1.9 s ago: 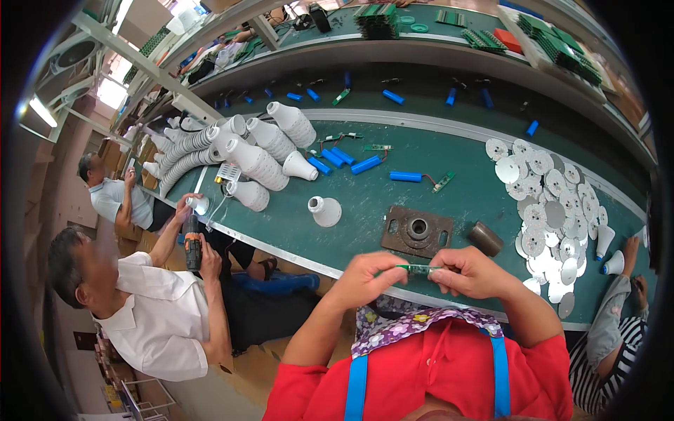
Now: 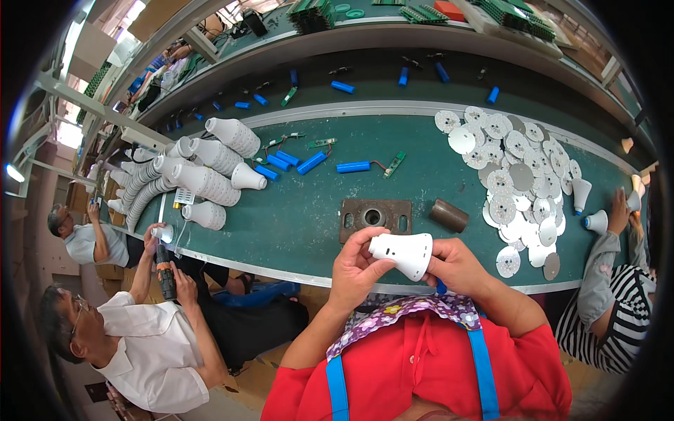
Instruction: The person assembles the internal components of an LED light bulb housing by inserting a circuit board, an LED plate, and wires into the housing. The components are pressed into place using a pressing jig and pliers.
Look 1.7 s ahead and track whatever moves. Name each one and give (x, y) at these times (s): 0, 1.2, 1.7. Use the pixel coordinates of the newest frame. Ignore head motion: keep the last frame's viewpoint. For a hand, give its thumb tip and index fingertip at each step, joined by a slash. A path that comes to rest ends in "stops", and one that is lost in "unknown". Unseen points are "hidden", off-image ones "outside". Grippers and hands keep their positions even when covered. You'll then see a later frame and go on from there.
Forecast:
white plastic bulb housing: (404, 254) (402, 248) (381, 243)
green circuit board with wired blue battery: (440, 284) (434, 264) (421, 258)
left hand: (394, 263)/(382, 231) (379, 260)/(383, 247) (349, 248)/(361, 239)
right hand: (415, 257)/(406, 263) (416, 263)/(402, 250) (428, 262)/(423, 245)

